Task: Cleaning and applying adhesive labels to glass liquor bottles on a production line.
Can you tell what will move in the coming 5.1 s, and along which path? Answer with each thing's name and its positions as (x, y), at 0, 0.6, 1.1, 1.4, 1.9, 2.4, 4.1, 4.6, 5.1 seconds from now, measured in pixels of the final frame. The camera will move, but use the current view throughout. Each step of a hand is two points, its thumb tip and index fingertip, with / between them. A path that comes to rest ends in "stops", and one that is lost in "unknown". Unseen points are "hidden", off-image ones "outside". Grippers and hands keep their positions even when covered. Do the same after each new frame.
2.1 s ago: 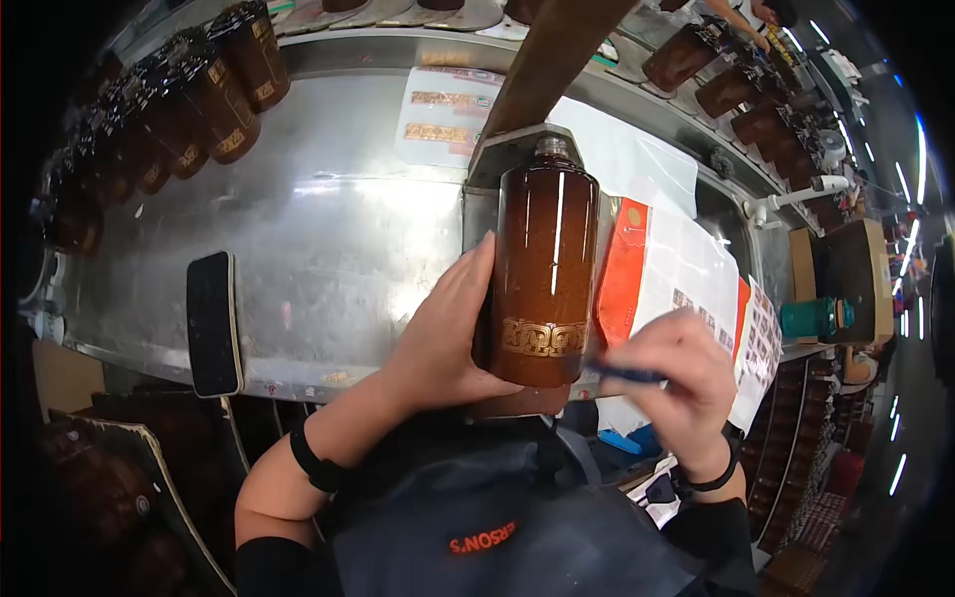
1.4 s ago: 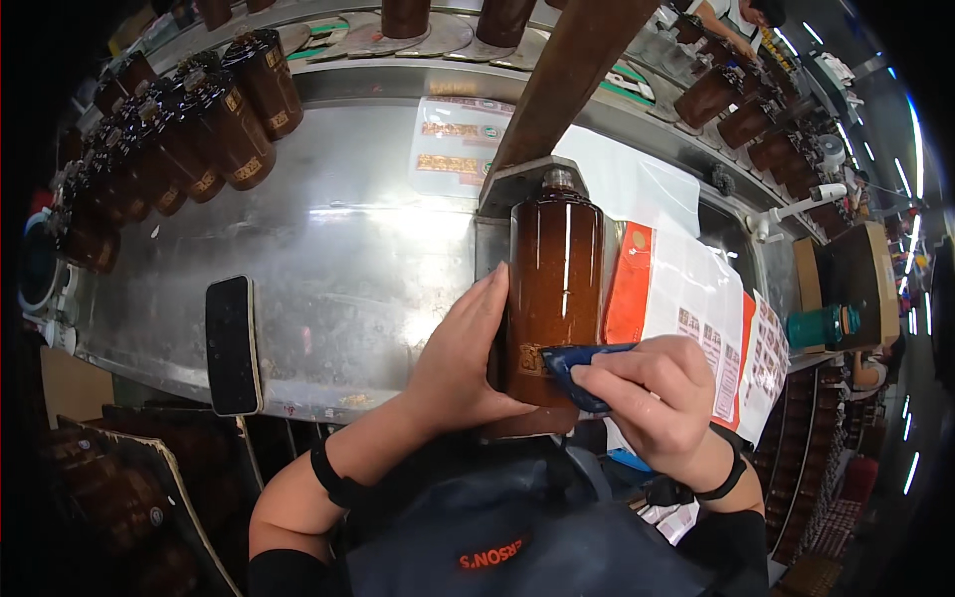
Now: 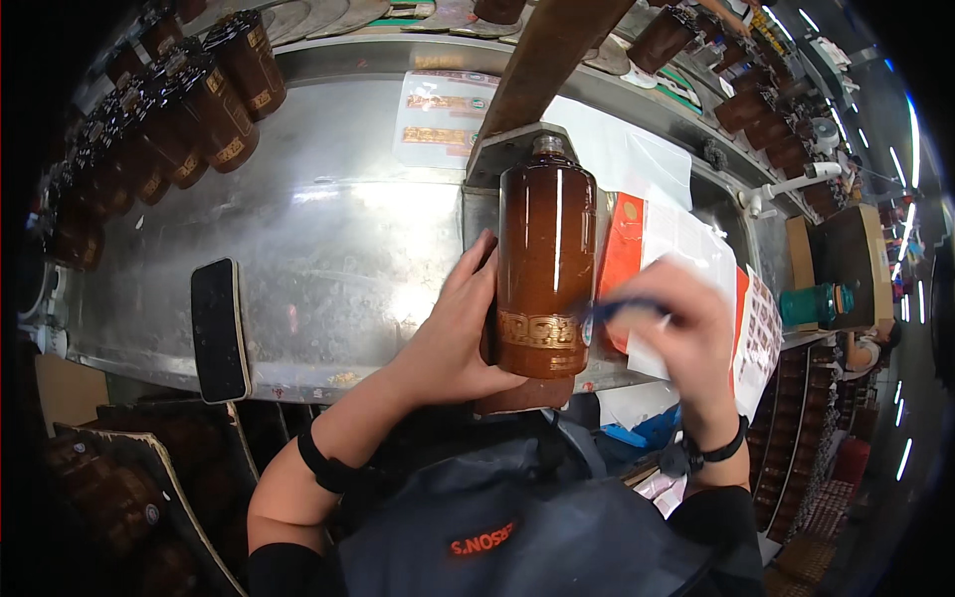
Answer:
brown glass liquor bottle: (545, 266) (545, 265) (543, 267) (545, 266) (544, 265) (536, 275) (523, 260) (514, 258) (543, 258)
blue plastic squeegee: (619, 310) (583, 387) (568, 411) (575, 365) (592, 320) (632, 238) (776, 387) (767, 321) (747, 249)
gold Chinese character decal: hidden hidden hidden hidden hidden hidden hidden (775, 358) (722, 220)
left hand: (524, 372)/(509, 244) (550, 362)/(533, 230) (542, 364)/(524, 233) (538, 361)/(519, 234) (540, 371)/(516, 243) (524, 371)/(493, 237) (526, 352)/(491, 238) (512, 359)/(470, 235) (549, 351)/(509, 214)
right hand: (608, 315)/(608, 285) (601, 427)/(582, 404) (584, 420)/(572, 390) (610, 329)/(608, 302) (617, 335)/(602, 307) (605, 281)/(604, 252) (771, 359)/(771, 377) (783, 361)/(789, 364) (733, 218)/(731, 222)

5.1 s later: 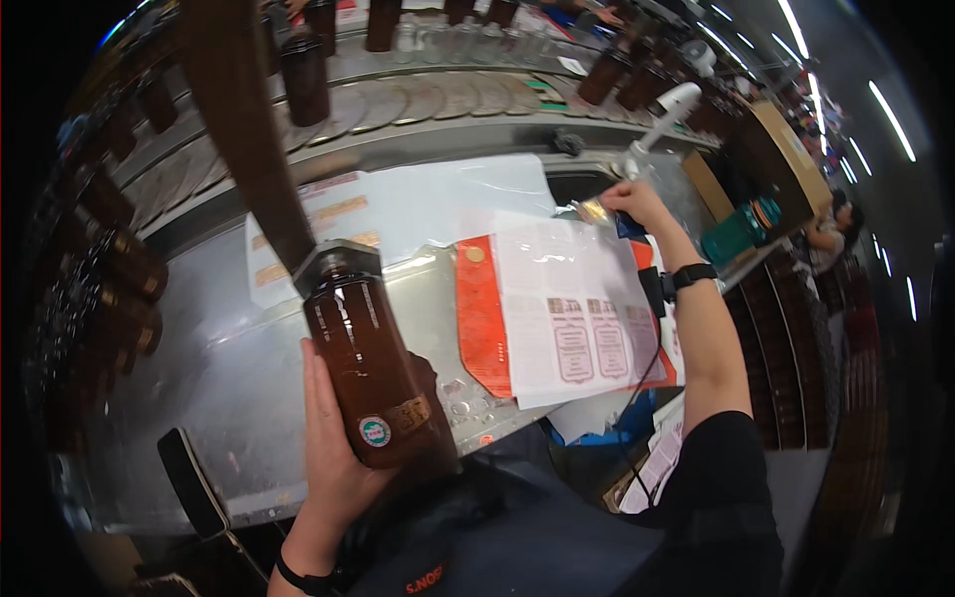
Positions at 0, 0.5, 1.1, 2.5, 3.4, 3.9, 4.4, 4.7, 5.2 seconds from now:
brown glass liquor bottle: (367, 366) (371, 366) (360, 367) (357, 367) (353, 365) (350, 363) stops
blue plastic squeegee: (630, 227) (586, 224) (425, 333) (411, 333) (418, 328) (411, 345) (403, 347) stops
gold Chinese character decal: (592, 210) (521, 205) (375, 353) (365, 345) (359, 347) (357, 355) stops
left hand: (416, 435)/(313, 350) (413, 431)/(319, 343) (392, 405)/(309, 311) (384, 394)/(300, 303) (362, 378)/(293, 301) (325, 312)/(312, 283) (326, 313)/(310, 281) unknown
right hand: (603, 204)/(604, 207) (550, 188)/(542, 181) (363, 319)/(358, 314) (355, 310)/(348, 287) (355, 299)/(354, 243) (353, 310)/(344, 261) (348, 312)/(338, 265) (341, 304)/(334, 267) (336, 306)/(329, 271)

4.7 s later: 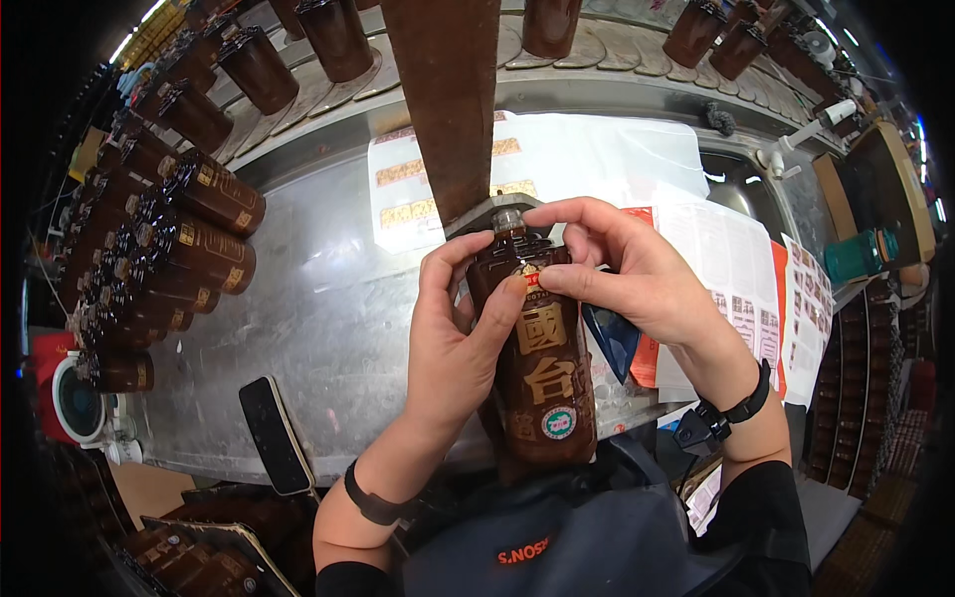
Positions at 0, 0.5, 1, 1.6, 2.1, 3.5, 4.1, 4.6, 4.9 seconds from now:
blue plastic squeegee: (610, 340) (605, 339) (607, 335) (616, 327) (623, 347) (624, 414) (625, 411) (626, 403) (630, 401)
gold Chinese character decal: (543, 337) (541, 339) (541, 337) (538, 336) (545, 332) (544, 324) (542, 322) (545, 321) (554, 317)
right hand: (546, 280)/(531, 228) (537, 280)/(523, 232) (537, 277)/(518, 232) (550, 283)/(531, 234) (558, 296)/(545, 235) (571, 375)/(572, 285) (570, 370)/(569, 281) (572, 356)/(568, 283) (574, 350)/(577, 277)

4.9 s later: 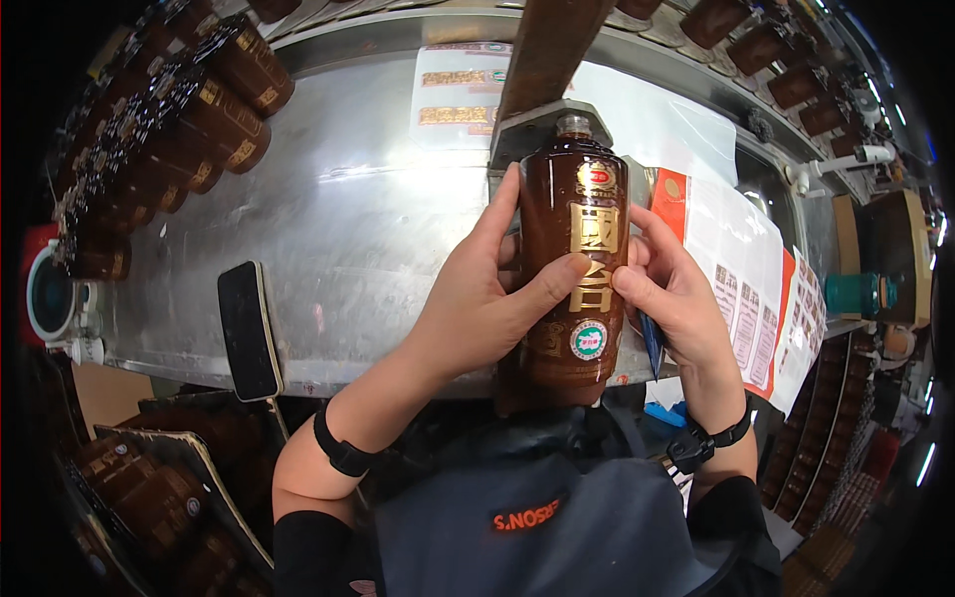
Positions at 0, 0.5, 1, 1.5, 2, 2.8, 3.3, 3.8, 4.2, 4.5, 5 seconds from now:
brown glass liquor bottle: (573, 266) (574, 264) (571, 259) (569, 258) (568, 261) (562, 236) (559, 266) (555, 250) (552, 266) (551, 276) (546, 251)
blue plastic squeegee: (652, 343) (652, 348) (650, 346) (640, 259) (611, 166) (628, 170) (639, 173) (622, 159) (606, 146) (565, 186) (564, 177)
gold Chinese character decal: (594, 236) (595, 233) (589, 232) (586, 232) (594, 238) (569, 230) (571, 233) (573, 223) (570, 237) (568, 245) (564, 229)
left hand: (579, 263)/(518, 177) (583, 278)/(520, 181) (580, 281)/(515, 178) (593, 310)/(518, 178) (596, 318)/(513, 178) (567, 388)/(520, 201) (558, 379)/(506, 210) (556, 379)/(505, 208) unknown
right hand: (609, 273)/(615, 210) (610, 289)/(616, 209) (612, 292)/(615, 214) (641, 251)/(635, 187) (626, 189)/(621, 160) (592, 354)/(571, 342) (603, 251)/(587, 212) (578, 315)/(565, 288) (576, 196)/(580, 168) (591, 192)/(589, 166) (560, 310)/(555, 291)

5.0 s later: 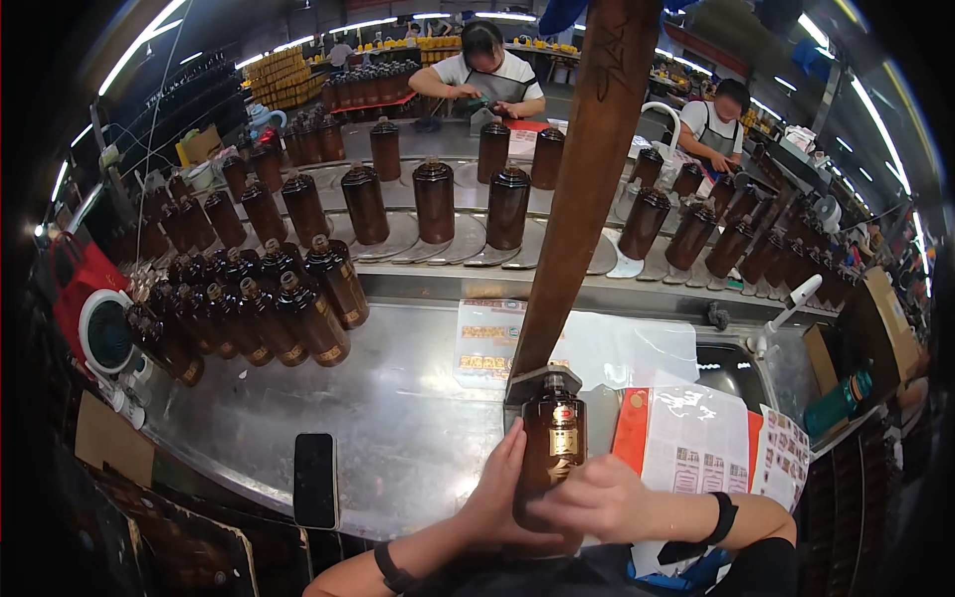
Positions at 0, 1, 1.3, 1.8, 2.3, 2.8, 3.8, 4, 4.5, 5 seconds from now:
brown glass liquor bottle: (552, 455) (537, 465) (533, 469) hidden hidden hidden (527, 463) (527, 462) (525, 459) (536, 462)
blue plastic squeegee: (561, 413) (560, 403) (556, 451) (577, 464) (582, 464) (581, 444) (565, 398) (569, 398) (586, 414) (610, 397)
gold Chinese character decal: (563, 442) (547, 440) (543, 439) hidden hidden hidden (536, 443) stops
right hand: (559, 485)/(556, 475) (557, 406)/(562, 389) (560, 451)/(561, 433) (589, 451)/(590, 439) (583, 470)/(580, 454) (584, 454)/(584, 436) (568, 402)/(569, 384) (566, 403)/(569, 391) (575, 414)/(575, 407) (602, 400)/(606, 393)

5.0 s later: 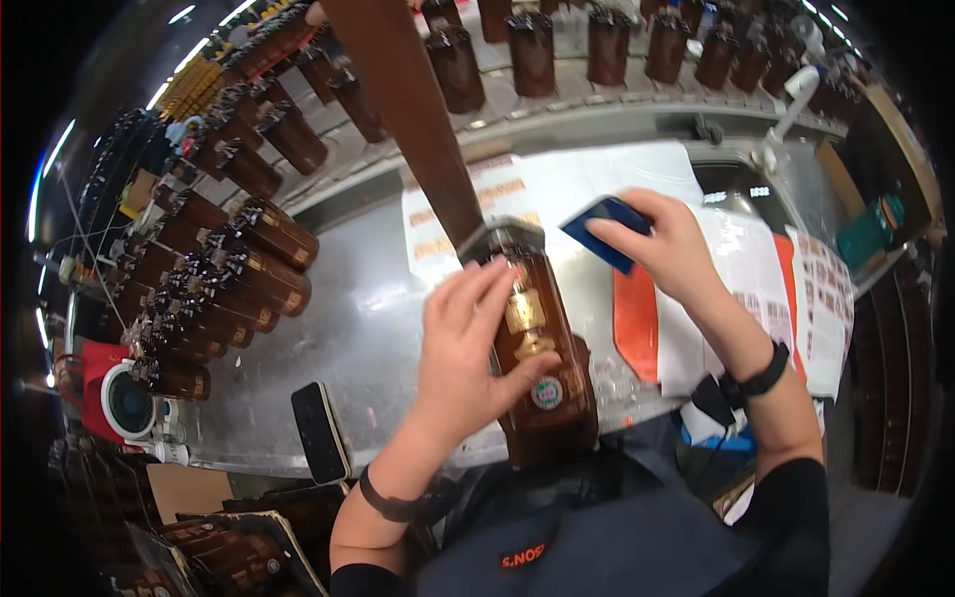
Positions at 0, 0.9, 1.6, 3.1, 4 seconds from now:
brown glass liquor bottle: (534, 336) (529, 345) (521, 322) (505, 328) (414, 345)
blue plastic squeegee: (606, 231) (525, 256) hidden (735, 247) (667, 255)
gold Chinese character decal: (525, 313) (528, 318) (520, 307) (497, 311) (407, 327)
pink text decal with gold header: (715, 322) (715, 322) (715, 322) (715, 322) (628, 252)
left hand: (551, 361)/(506, 273) (536, 454)/(488, 339) (532, 427)/(485, 349) (514, 427)/(469, 346) (421, 430)/(385, 359)
right hand: (596, 237)/(601, 228) (519, 298)/(509, 281) (534, 416)/(520, 401) (702, 222)/(704, 237) (635, 242)/(654, 201)

